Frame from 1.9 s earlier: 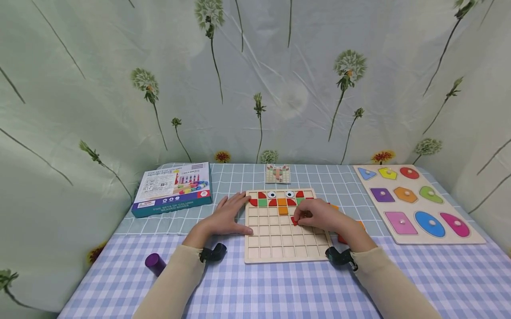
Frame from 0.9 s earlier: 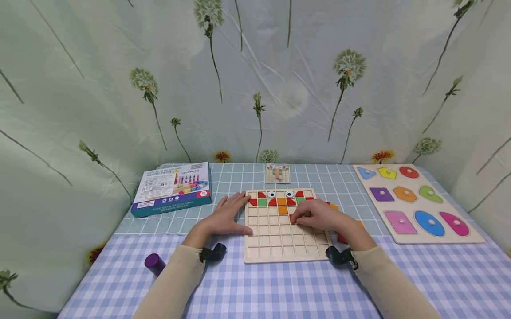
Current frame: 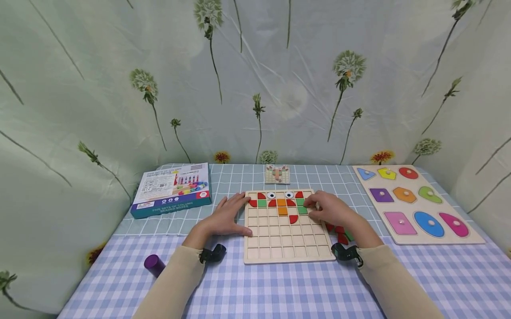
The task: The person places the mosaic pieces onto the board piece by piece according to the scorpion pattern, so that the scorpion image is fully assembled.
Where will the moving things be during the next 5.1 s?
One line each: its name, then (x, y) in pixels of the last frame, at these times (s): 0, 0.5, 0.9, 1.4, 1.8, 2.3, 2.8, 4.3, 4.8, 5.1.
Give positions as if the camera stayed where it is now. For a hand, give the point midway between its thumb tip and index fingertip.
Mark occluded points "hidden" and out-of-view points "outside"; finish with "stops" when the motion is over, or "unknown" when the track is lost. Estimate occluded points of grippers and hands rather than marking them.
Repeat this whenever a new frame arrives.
green square tile: (349, 237) (349, 237) (349, 237) (349, 237) (349, 237) (349, 237) (349, 237) (349, 237) (348, 230) (340, 218)
right hand: (305, 211) (305, 211) (303, 211) (299, 207) (294, 209) (292, 211) (293, 212) (340, 220) (340, 220) (336, 217)

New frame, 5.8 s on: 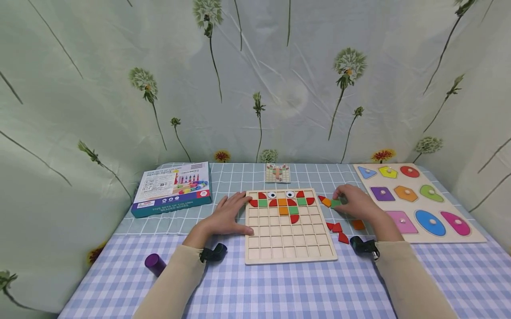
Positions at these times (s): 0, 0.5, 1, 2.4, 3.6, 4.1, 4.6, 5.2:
green square tile: (335, 204) (324, 198) (302, 201) (274, 210) stops
red quarter-circle tile: (343, 238) (343, 238) (343, 238) (343, 238) (343, 238) (343, 238) (343, 238) (342, 228)
right hand: (333, 206) (321, 198) (301, 201) (269, 210) (303, 194) (316, 204) (330, 228) (331, 223)

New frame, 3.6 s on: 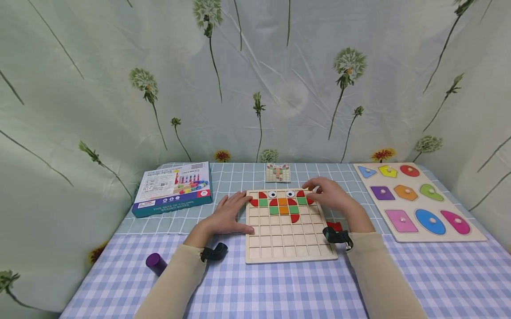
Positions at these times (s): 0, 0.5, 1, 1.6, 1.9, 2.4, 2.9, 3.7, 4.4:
red quarter-circle tile: (337, 227) (337, 227) (337, 227) (336, 218) (335, 214) (335, 210) (329, 204) (304, 203) (279, 212)
red quarter-circle tile: (343, 237) (343, 237) (343, 237) (342, 227) (339, 222) stops
right hand: (303, 193) (316, 203) (330, 227) (331, 222) (330, 217) (330, 213) (324, 208) (299, 202) (274, 212)

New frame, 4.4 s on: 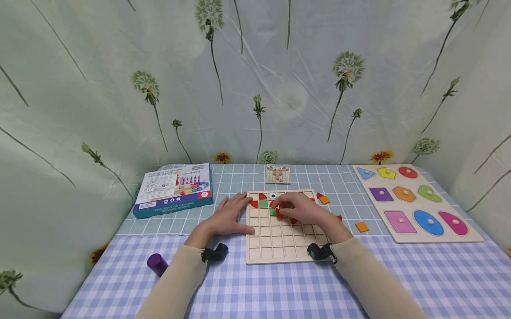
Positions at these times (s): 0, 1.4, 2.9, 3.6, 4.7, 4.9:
orange square tile: (324, 200) (324, 200) (324, 200) (324, 204) (302, 206) (299, 208)
right hand: (274, 212) (271, 221) (319, 201) (320, 205) (298, 208) (295, 211)

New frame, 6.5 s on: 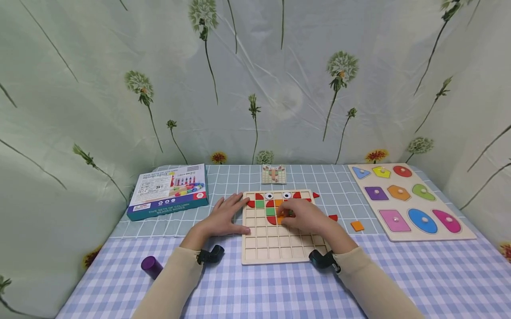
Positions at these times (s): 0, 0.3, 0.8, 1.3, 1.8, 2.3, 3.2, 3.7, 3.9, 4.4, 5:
orange square tile: (357, 226) (357, 226) (357, 226) (357, 226) (357, 226) (357, 226) (357, 226) (355, 224) (355, 222) (346, 212) (321, 207)
right hand: (278, 221) (281, 216) (300, 203) (319, 208) (327, 214) (328, 220) (329, 220) (347, 226) (351, 226) (340, 216) (317, 209)

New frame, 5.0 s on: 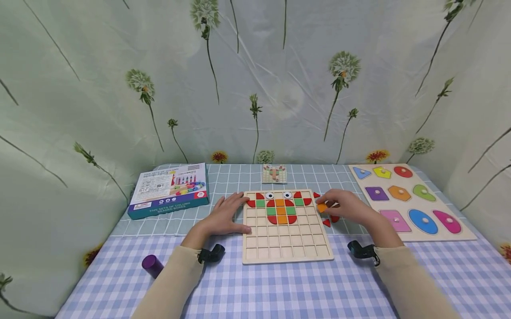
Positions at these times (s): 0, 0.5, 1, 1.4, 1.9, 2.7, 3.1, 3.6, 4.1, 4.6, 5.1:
red quarter-circle tile: (335, 219) (335, 219) (335, 219) (335, 219) (335, 219) (335, 219) (335, 219) (335, 219) (335, 219) (334, 215) (332, 208)
orange square tile: (322, 207) (304, 212) (293, 222) (286, 226) stops
right hand: (318, 209) (300, 214) (289, 226) (283, 230) (281, 232) (282, 229) (286, 223) (314, 206) (329, 219) (331, 219) (328, 209)

